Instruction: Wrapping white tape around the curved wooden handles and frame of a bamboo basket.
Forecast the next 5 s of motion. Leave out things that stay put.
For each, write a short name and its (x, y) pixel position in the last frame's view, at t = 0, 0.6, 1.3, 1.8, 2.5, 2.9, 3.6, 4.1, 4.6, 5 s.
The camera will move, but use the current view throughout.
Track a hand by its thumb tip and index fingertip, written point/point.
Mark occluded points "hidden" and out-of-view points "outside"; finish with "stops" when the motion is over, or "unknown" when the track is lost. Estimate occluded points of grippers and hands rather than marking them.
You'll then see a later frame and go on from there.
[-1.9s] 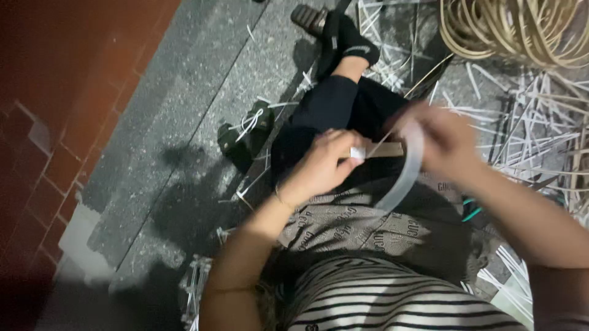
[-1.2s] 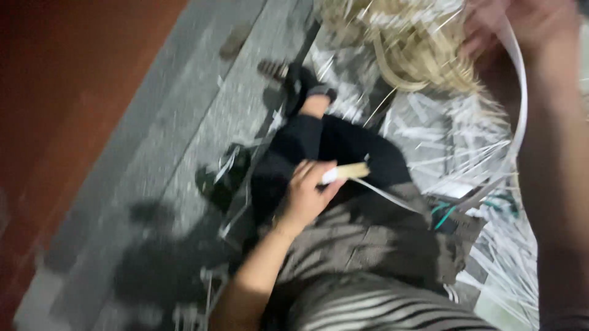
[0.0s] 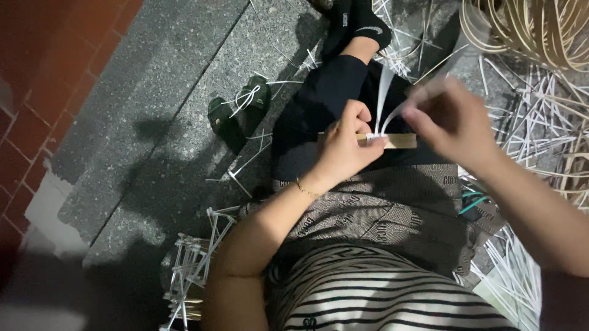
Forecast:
curved bamboo frame with white-wrapped crossbars: (377, 141) (381, 141) (374, 137) (470, 123) (433, 164) (393, 131) (409, 134) (398, 132) (461, 172) (466, 176)
white wrapping strip: (405, 101) (375, 214) (417, 138) (514, 159) (502, 236) (515, 64) (432, 80) (542, 46) (427, 170) (411, 170)
left hand: (385, 141)/(365, 119) (373, 136)/(359, 118) (387, 158)/(374, 149) (422, 127)/(435, 112) (411, 173)/(423, 151) (370, 94)/(380, 76) (350, 125)/(359, 122) (355, 136)/(358, 131) (373, 144)/(375, 140) (377, 143)/(379, 141)
right hand: (409, 120)/(407, 101) (427, 181)/(418, 164) (410, 126)/(411, 124) (464, 160)/(462, 146) (450, 206)/(443, 197) (509, 71)/(482, 68) (399, 136)/(395, 126) (555, 166)/(555, 157) (387, 162)/(389, 155) (386, 162)/(388, 154)

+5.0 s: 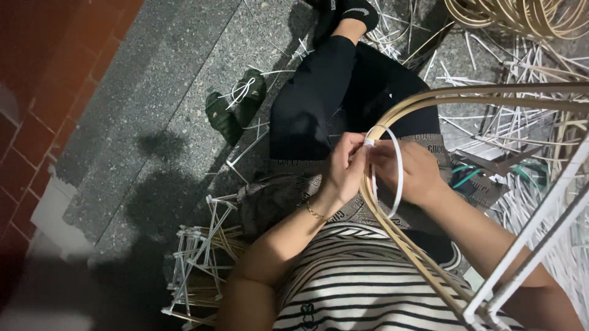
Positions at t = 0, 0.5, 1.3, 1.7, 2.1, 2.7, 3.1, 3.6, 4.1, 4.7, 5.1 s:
curved bamboo frame with white-wrapped crossbars: (456, 179) (459, 178) (464, 181) (455, 177) (455, 178) (433, 147) (447, 152) (452, 173) (453, 166) (439, 141) (411, 137)
white wrapping strip: (399, 175) (440, 150) (428, 131) (404, 165) (401, 165) (375, 145) (390, 119) (391, 140) (388, 135) (366, 161) (398, 138)
left hand: (365, 147)/(368, 144) (367, 149)/(371, 143) (368, 152)/(371, 143) (366, 148)/(369, 144) (367, 148)/(370, 145) (367, 153)/(371, 149) (360, 144)/(361, 140) (363, 149)/(365, 138) (360, 142)/(360, 134) (363, 147)/(363, 146) (357, 147)/(360, 142)
right hand: (374, 166)/(375, 159) (375, 163)/(379, 156) (374, 158)/(380, 148) (373, 161)/(371, 152) (379, 151)/(376, 137) (420, 127)/(419, 124) (434, 158)/(415, 154) (400, 138)/(392, 133) (385, 158)/(388, 151) (367, 145)/(378, 136) (402, 134)/(407, 134)

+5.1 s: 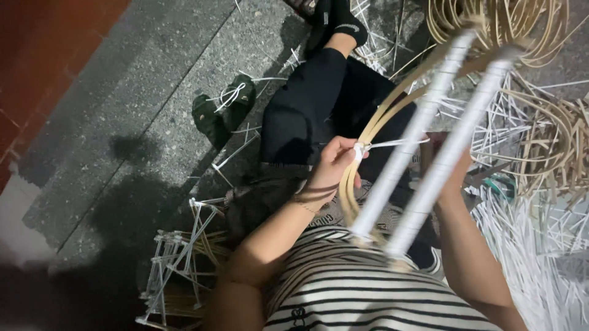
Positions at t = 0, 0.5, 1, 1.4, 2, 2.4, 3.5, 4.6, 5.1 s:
curved bamboo frame with white-wrapped crossbars: (410, 143) (378, 152) (375, 192) (301, 148) (329, 96) (322, 93) (337, 124) (411, 126) (268, 22)
white wrapping strip: (396, 143) (399, 149) (407, 162) (426, 159) (441, 151) (446, 136) (413, 154) hidden (417, 130)
green-handled scissors: (479, 178) (479, 178) (479, 178) (479, 178) (480, 188) (477, 186) (466, 214) (473, 238) (493, 225)
left hand: (356, 151)/(359, 146) (363, 154)/(364, 152) (364, 167)/(371, 165) (381, 175)/(386, 180) (397, 132)/(405, 134) (384, 134)/(396, 135) (371, 125)/(389, 135) (408, 159)/(415, 165) (303, 111)/(300, 75)
right hand: (400, 140)/(405, 140) (408, 140)/(406, 149) (463, 159)/(469, 147) (403, 191)/(412, 196) (490, 197)/(500, 176) (493, 195)/(497, 193) (443, 226)/(459, 196) (432, 234)/(457, 221) (453, 222)/(465, 212)

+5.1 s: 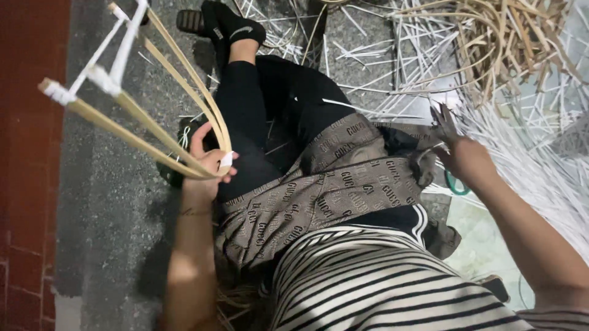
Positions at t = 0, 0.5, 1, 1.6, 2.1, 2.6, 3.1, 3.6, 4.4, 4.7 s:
curved bamboo frame with white-wrapped crossbars: (156, 106) (249, 103) (259, 139) (268, 138) (277, 142) (272, 141) (253, 140) (245, 167) (241, 158) (237, 162)
white wrapping strip: (339, 104) (338, 104) (413, 7) (282, 71) (291, 64) (320, 166) (291, 141) (272, 161) (287, 166) (286, 168)
green-handled scissors: (451, 147) (406, 141) stops
left hand: (231, 150)/(214, 123) (238, 152)/(233, 146) (251, 151)/(241, 131) (252, 132)/(239, 117) (269, 146)/(263, 132) (269, 149)/(261, 136) (238, 151)/(231, 131) (233, 169)/(230, 160) (246, 160)/(244, 149) (240, 165)/(236, 150)
right hand: (436, 156)/(442, 141) (340, 104)/(345, 102) (406, 38)/(404, 36) (286, 75)/(284, 84) (291, 86)/(284, 87) (286, 156)/(287, 156) (276, 136)/(264, 112) (253, 160)/(245, 151) (247, 165)/(238, 163) (248, 168)/(243, 165)

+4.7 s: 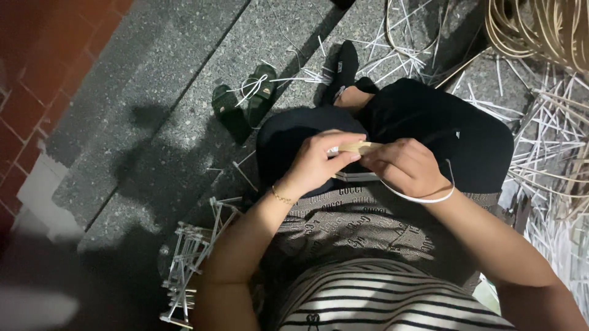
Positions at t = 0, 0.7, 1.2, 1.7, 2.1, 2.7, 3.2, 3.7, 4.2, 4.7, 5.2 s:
curved bamboo frame with white-wrapped crossbars: (359, 153) (377, 157) (359, 139) (381, 153) (359, 143) (367, 148) (367, 147) (375, 149) (374, 75) (403, 122) (458, 151)
white wrapping strip: (423, 200) (351, 116) (358, 138) (369, 90) (349, 161) (409, 199) (362, 144) (375, 97) (382, 113) (388, 130) (403, 127)
left hand: (357, 156)/(362, 138) (357, 162)/(358, 141) (352, 140)/(355, 131) (362, 158)/(362, 138) (350, 145)/(356, 132) (356, 154)/(361, 144) (359, 149)/(364, 137) (361, 154)/(364, 138) (313, 80)/(315, 62) (344, 126)/(359, 134) (363, 140)/(376, 154)
right hand: (368, 167)/(371, 162) (359, 143)/(358, 145) (365, 162)/(355, 157) (363, 113)/(365, 125) (369, 150)/(372, 145) (374, 164)/(375, 159) (380, 144)/(378, 139) (370, 123)/(375, 130) (545, 83)/(533, 63) (405, 150)/(394, 145) (394, 139)/(395, 132)

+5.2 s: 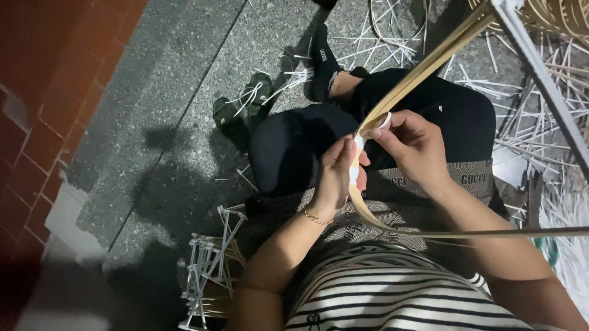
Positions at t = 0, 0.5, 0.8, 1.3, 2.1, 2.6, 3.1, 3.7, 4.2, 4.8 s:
curved bamboo frame with white-wrapped crossbars: (442, 138) (442, 136) (447, 134) (447, 134) (445, 128) (448, 131) (443, 118) (413, 105) (383, 106) (414, 60)
white wrapping strip: (385, 121) (384, 123) (389, 122) (389, 123) (389, 123) (388, 129) (383, 133) (374, 159) (400, 174) (413, 177)
left hand: (348, 139)/(363, 150) (351, 136)/(366, 153) (356, 138)/(370, 152) (360, 138)/(376, 150) (360, 138)/(374, 148) (362, 140)/(376, 149) (359, 135)/(374, 143) (356, 133)/(373, 135) (380, 138)/(392, 137) (424, 132)/(431, 132)
right hand: (377, 134)/(377, 127) (375, 138)/(376, 133) (380, 133)/(382, 127) (380, 137)/(385, 130) (381, 134)/(386, 127) (383, 141)/(387, 132) (379, 149)/(384, 140) (402, 184)/(395, 169) (411, 194)/(409, 191) (509, 250)/(528, 228)

